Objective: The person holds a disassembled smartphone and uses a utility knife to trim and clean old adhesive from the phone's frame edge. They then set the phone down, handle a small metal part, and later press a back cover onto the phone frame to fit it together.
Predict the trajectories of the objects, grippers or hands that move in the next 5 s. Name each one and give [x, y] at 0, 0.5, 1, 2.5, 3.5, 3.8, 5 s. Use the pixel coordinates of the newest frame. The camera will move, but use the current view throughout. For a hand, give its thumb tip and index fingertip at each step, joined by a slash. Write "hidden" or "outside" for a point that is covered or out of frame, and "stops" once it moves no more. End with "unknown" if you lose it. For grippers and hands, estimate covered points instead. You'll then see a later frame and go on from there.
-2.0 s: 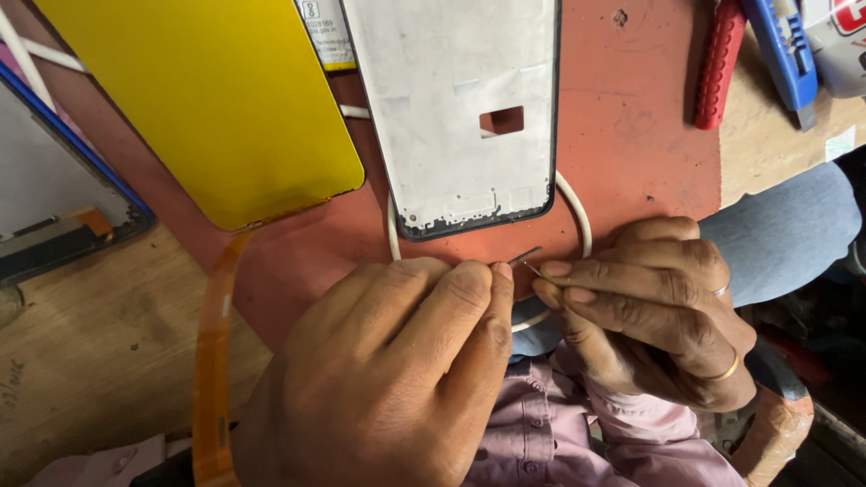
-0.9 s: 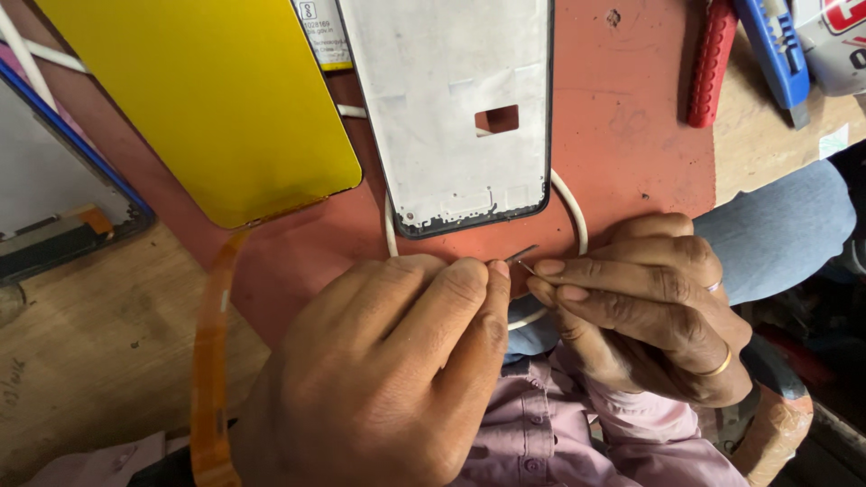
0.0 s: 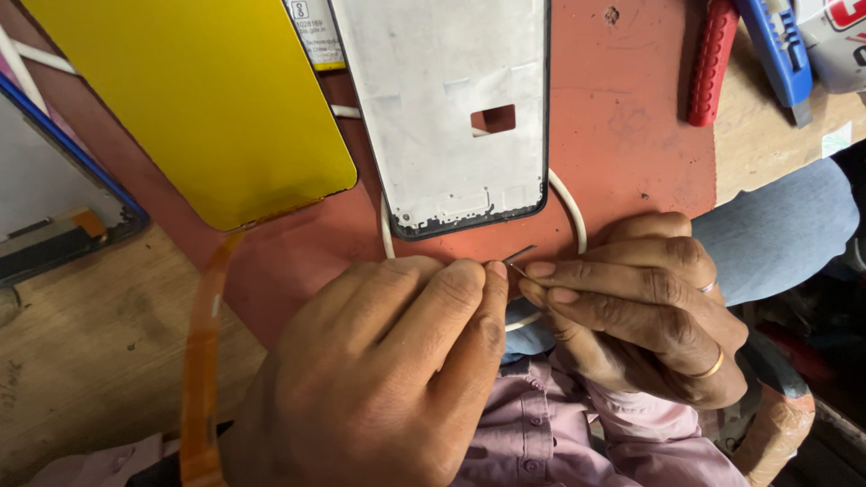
thin black grille strip: [518, 254] [522, 258] [524, 258] [526, 265] [532, 265] [533, 266] [539, 267]
small metal needle: [520, 271] [527, 272] [532, 271] [542, 267] [544, 266] [545, 265] [555, 281]
left hand: [494, 295]/[484, 285] [498, 301]/[487, 291] [498, 306]/[490, 285] [508, 306]/[498, 282] [511, 308]/[503, 279] [511, 311]/[503, 282] [516, 323]/[513, 291]
right hand: [521, 294]/[563, 296] [536, 294]/[576, 301] [537, 296]/[576, 295] [538, 274]/[591, 279] [542, 286]/[590, 286] [543, 279]/[594, 289] [555, 300]/[608, 319]

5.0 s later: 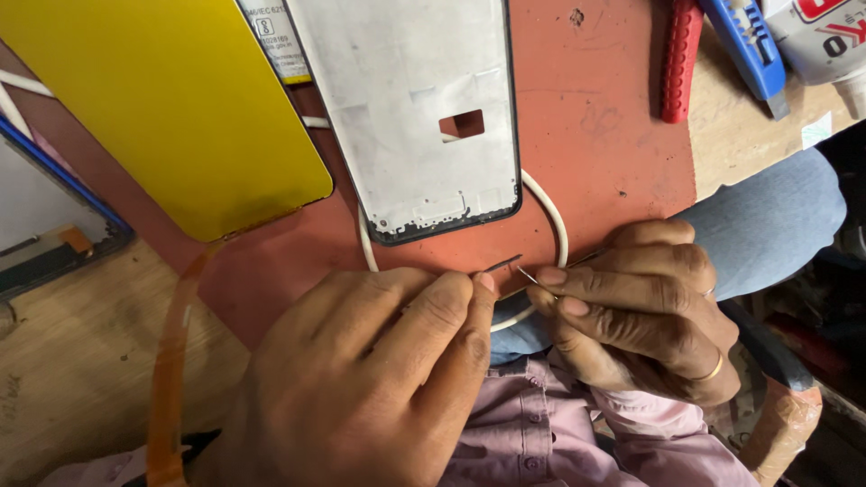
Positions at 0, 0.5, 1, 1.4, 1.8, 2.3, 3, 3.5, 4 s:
right hand: [532, 297]/[580, 314] [525, 304]/[568, 318] [524, 303]/[572, 316] [519, 301]/[566, 315] [521, 300]/[567, 312] [521, 302]/[569, 313] [502, 310]/[552, 316] [528, 297]/[581, 308] [527, 290]/[584, 301]

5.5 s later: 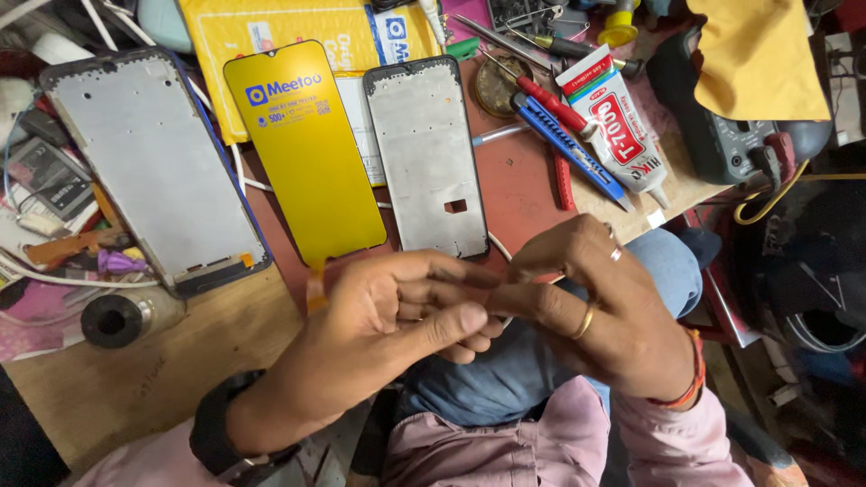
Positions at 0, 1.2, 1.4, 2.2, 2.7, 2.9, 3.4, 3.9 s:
black phone frame with silver plate: [426, 160] [426, 160] [426, 160] [426, 160] [426, 160] [426, 160] [421, 196] [462, 331]
thin black grille strip: hidden [475, 288] [473, 285] [483, 267] [476, 225] [474, 211] [498, 226] [527, 244]
left hand: [479, 314]/[502, 286] [456, 290]/[476, 267] [454, 292]/[475, 268] [456, 275]/[475, 246] [425, 252]/[424, 190] [415, 235]/[381, 162] [374, 217]/[374, 150] [474, 307]/[478, 272]
right hand: [528, 332]/[506, 290] [481, 289]/[507, 279] [492, 286]/[513, 276] [506, 282]/[521, 256] [524, 212]/[538, 197] [494, 218]/[497, 202] [503, 277]/[508, 264] [539, 254]/[563, 238]

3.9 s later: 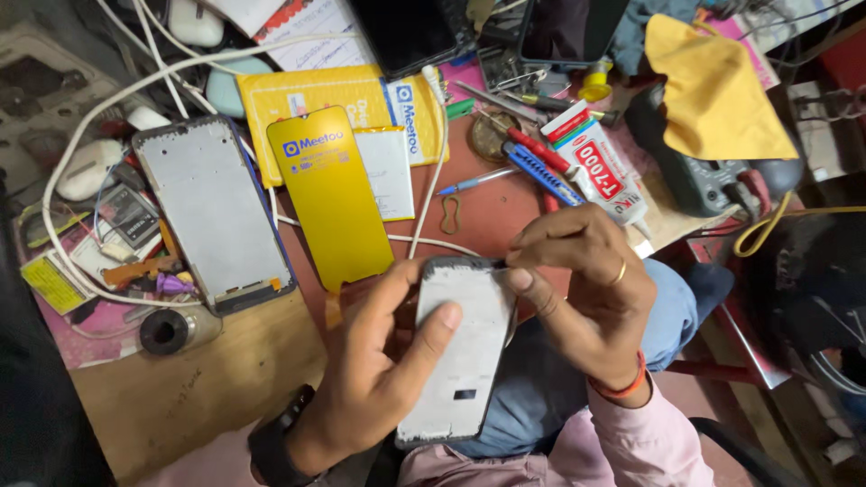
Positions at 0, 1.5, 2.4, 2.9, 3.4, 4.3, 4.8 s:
black phone frame with silver plate: [457, 352] [445, 369] [447, 373] [448, 372] [449, 372] [452, 360] [450, 359]
thin black grille strip: [498, 262] [466, 282] [467, 283] [469, 287] [472, 290] [467, 287] [464, 289]
left hand: [453, 317]/[459, 288] [452, 294]/[459, 270] [450, 291]/[456, 272] [448, 291]/[454, 273] [450, 297]/[454, 276] [460, 297]/[464, 272] [455, 299]/[462, 272]
right hand: [510, 272]/[528, 256] [499, 286]/[497, 267] [482, 283]/[495, 269] [484, 290]/[497, 265] [484, 293]/[499, 268] stops

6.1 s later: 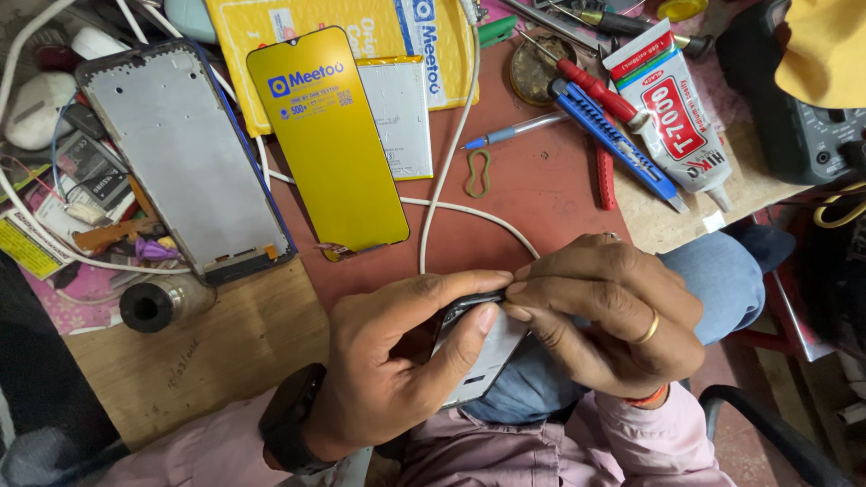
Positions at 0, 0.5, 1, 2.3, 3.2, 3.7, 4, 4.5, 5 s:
thin black grille strip: [490, 296] [491, 290] [488, 289] [491, 295] [486, 281] stops
left hand: [488, 312]/[495, 272] [487, 303]/[497, 266] [487, 300]/[496, 263] [482, 305]/[491, 272] [476, 296]/[482, 266] [475, 293]/[482, 264] [471, 289]/[485, 260] stops
right hand: [513, 295]/[531, 277] [511, 295]/[528, 273] [510, 290]/[526, 272] [508, 295]/[527, 278] [504, 290]/[517, 267] [507, 279]/[521, 267] [508, 279]/[523, 265] stops

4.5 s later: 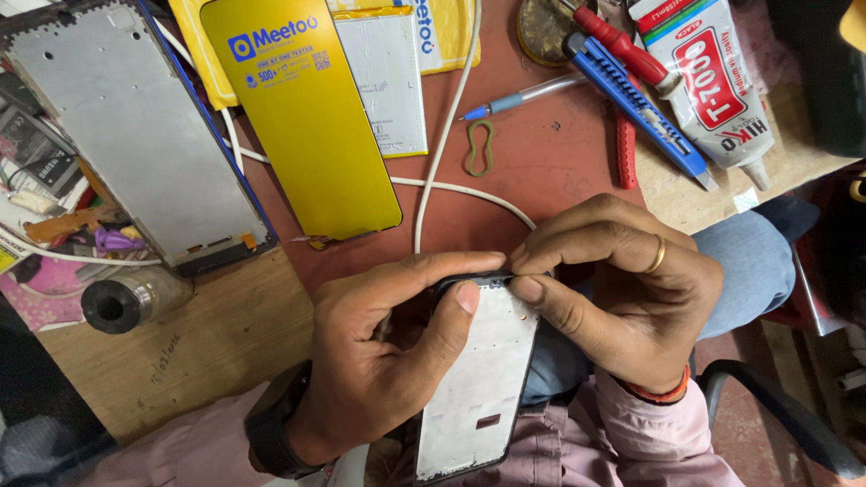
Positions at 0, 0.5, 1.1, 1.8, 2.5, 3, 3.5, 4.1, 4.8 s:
black phone frame with silver plate: [479, 376] [476, 374] [476, 362] [472, 360] [474, 353] [477, 353] [495, 353] [505, 357] [506, 358]
thin black grille strip: [492, 277] [489, 278] [491, 272] [492, 275] [493, 277] [499, 281] [515, 292] [521, 307] [532, 306]
left hand: [471, 294]/[490, 259] [470, 294]/[486, 259] [476, 288]/[490, 250] [479, 291]/[490, 253] [484, 294]/[493, 253] [482, 299]/[494, 259] [489, 305]/[499, 266] [494, 322]/[506, 280] [488, 327]/[501, 286]
right hand: [515, 279]/[533, 263] [513, 278]/[532, 256] [516, 276]/[528, 257] [514, 279]/[530, 261] [517, 282]/[533, 259] [525, 287]/[542, 265] [535, 302]/[550, 270] [544, 312]/[557, 290] [577, 306]/[603, 272]

